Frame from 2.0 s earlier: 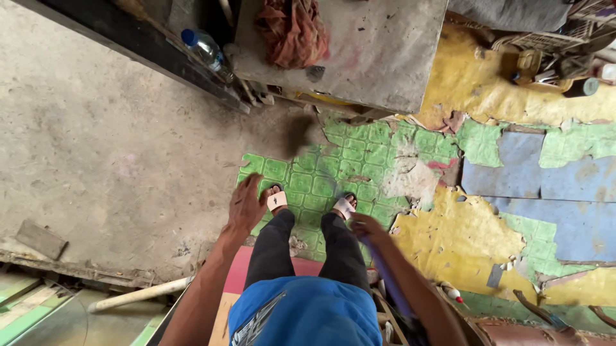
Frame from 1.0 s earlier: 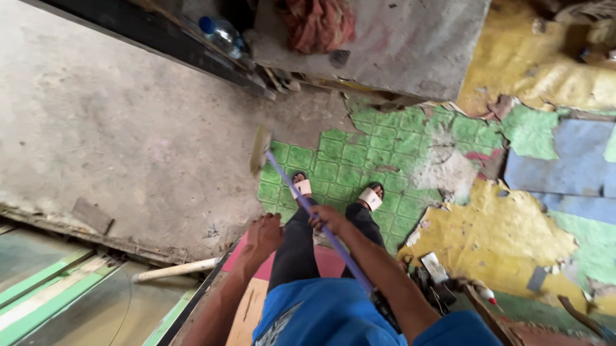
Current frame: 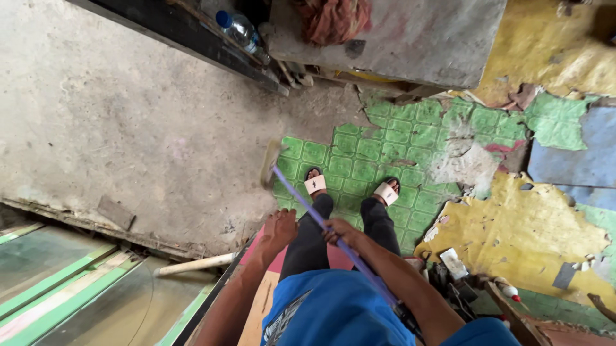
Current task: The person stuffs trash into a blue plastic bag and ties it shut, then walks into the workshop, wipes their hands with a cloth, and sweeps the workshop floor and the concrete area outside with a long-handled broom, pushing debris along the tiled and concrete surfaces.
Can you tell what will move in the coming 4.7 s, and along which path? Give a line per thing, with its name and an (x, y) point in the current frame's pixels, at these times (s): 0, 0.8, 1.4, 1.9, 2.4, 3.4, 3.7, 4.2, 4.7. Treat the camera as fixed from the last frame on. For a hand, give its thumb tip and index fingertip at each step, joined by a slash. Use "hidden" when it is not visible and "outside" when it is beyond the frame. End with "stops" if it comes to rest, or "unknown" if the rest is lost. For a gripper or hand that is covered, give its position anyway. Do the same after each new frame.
purple long-handled broom: (314, 213) (333, 210) (318, 195) (294, 203) (415, 216) (533, 205) (534, 189) (539, 135) (537, 103)
left hand: (296, 226)/(292, 217) (302, 215)/(298, 206) (289, 221)/(285, 216) (287, 220)/(284, 214) (294, 215)/(291, 209) (444, 129)/(445, 101) (460, 106)/(462, 77) (481, 57)/(488, 20) (455, 48)/(460, 11)
right hand: (317, 222)/(318, 227) (344, 224)/(343, 224) (341, 227)/(338, 205) (311, 222)/(310, 204) (413, 216)/(419, 224) (536, 209)/(521, 206) (532, 218)/(521, 209) (541, 128)/(529, 127) (539, 121)/(531, 125)

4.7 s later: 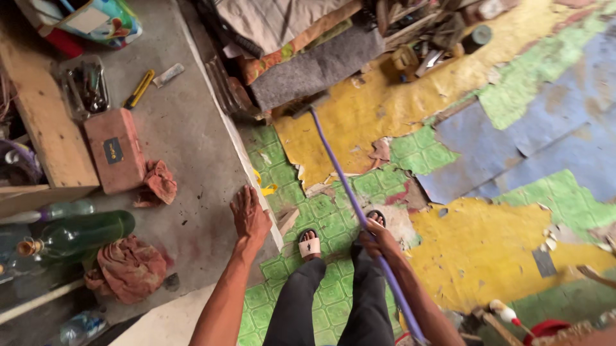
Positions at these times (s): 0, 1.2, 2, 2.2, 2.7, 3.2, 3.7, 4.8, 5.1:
purple long-handled broom: (356, 207) (393, 169) (361, 216) (320, 222) (399, 260) (452, 251) (414, 225) (454, 269) (392, 288)
right hand: (367, 220)/(364, 226) (399, 176)/(403, 183) (378, 232)/(369, 232) (325, 225)/(319, 227) (419, 278)/(415, 273) (480, 293)/(476, 281) (421, 235)/(417, 236) (463, 287)/(458, 278) (405, 313)/(402, 313)

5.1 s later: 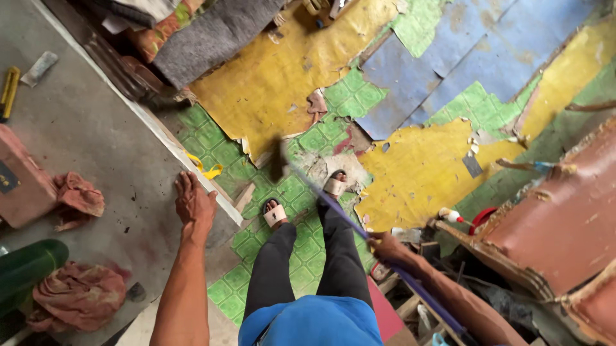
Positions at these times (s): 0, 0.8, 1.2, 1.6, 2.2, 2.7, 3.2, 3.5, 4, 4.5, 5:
purple long-handled broom: (352, 224) (411, 266) (453, 270) (447, 269) (466, 276) (476, 288) (468, 211) (484, 229) (541, 167) (539, 184) (570, 149)
left hand: (216, 193)/(190, 171) (211, 192)/(183, 169) (260, 212)/(240, 184) (298, 232)/(291, 204) (321, 234)/(317, 209) (314, 212)/(311, 187) (338, 198)/(337, 175) (426, 254)/(437, 225) (575, 194)/(570, 194) (608, 195)/(594, 196) outside
right hand: (368, 241)/(366, 242) (426, 292)/(426, 289) (482, 300)/(490, 303) (458, 292)/(457, 295) (467, 300)/(473, 298) (482, 326)/(481, 313) (464, 229)/(466, 228) (474, 233)/(470, 241) (514, 148)/(513, 151) (492, 169)/(493, 173) (526, 146)/(527, 150)

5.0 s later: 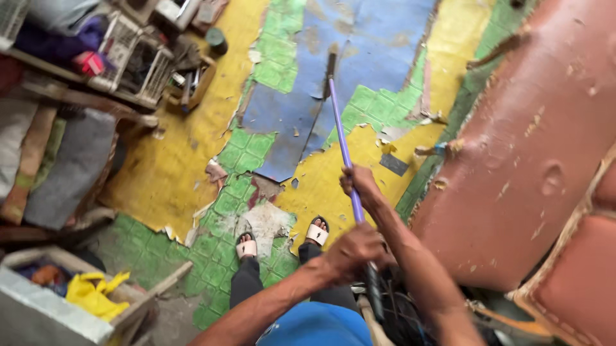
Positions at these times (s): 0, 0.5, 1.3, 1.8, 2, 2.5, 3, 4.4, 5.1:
purple long-handled broom: (348, 168) (322, 184) (200, 178) (263, 53) (282, 56) (285, 106) (293, 84) (392, 119) (442, 76)
left hand: (381, 267)/(384, 264) (382, 228)/(376, 226) (273, 175)/(274, 172) (321, 77)/(315, 82) (362, 76)/(364, 70) (349, 82)/(350, 74) (375, 95)/(373, 70) (496, 88)/(497, 75) (494, 50)/(483, 59)
right hand: (342, 166)/(345, 170) (319, 182)/(322, 187) (199, 178)/(201, 181) (261, 54)/(263, 57) (281, 60)/(287, 64) (278, 114)/(281, 117) (298, 90)/(301, 95) (372, 130)/(376, 136) (425, 84)/(423, 88)

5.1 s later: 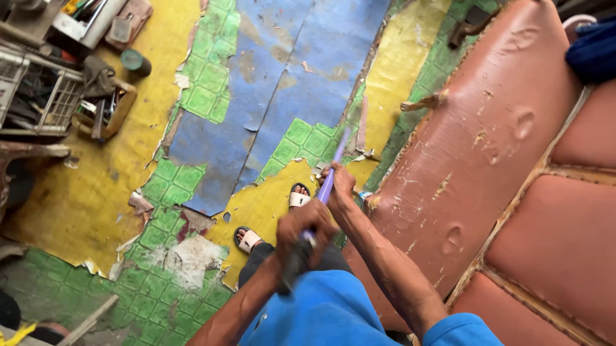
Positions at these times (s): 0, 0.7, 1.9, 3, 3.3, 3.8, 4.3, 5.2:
purple long-handled broom: (327, 185) (317, 148) (331, 49) (373, 6) outside (347, 10) outside outside
left hand: (333, 225)/(325, 230) (334, 187)/(317, 193) (334, 64)/(318, 69) outside outside outside outside outside
right hand: (333, 162)/(330, 165) (317, 130)/(313, 133) (331, 49)/(332, 53) (365, 20)/(362, 29) outside (326, 37)/(326, 45) (324, 20)/(319, 23) (383, 6)/(383, 10)

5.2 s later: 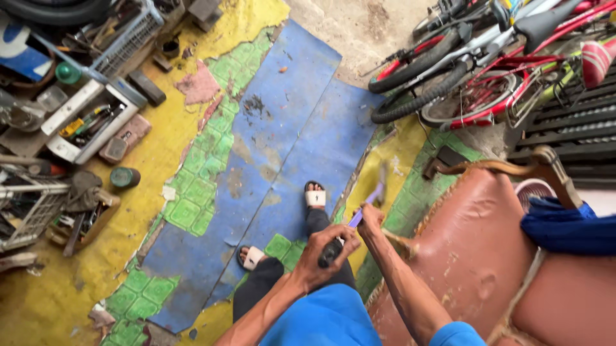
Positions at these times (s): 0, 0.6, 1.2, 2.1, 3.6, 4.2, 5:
purple long-handled broom: (359, 215) (356, 104) (340, 66) (357, 68) (263, 175) (267, 161) (109, 257)
left hand: (356, 243)/(350, 243) (359, 142)/(359, 134) (343, 87)/(342, 85) (367, 107)/(363, 106) (304, 166)/(296, 183) (360, 134)/(348, 139) (163, 229)/(160, 237)
right hand: (362, 195)/(361, 197) (345, 104)/(342, 108) (333, 58)/(333, 61) (347, 62)/(351, 58) (253, 167)/(247, 174) (266, 159)/(263, 163) (107, 261)/(113, 258)

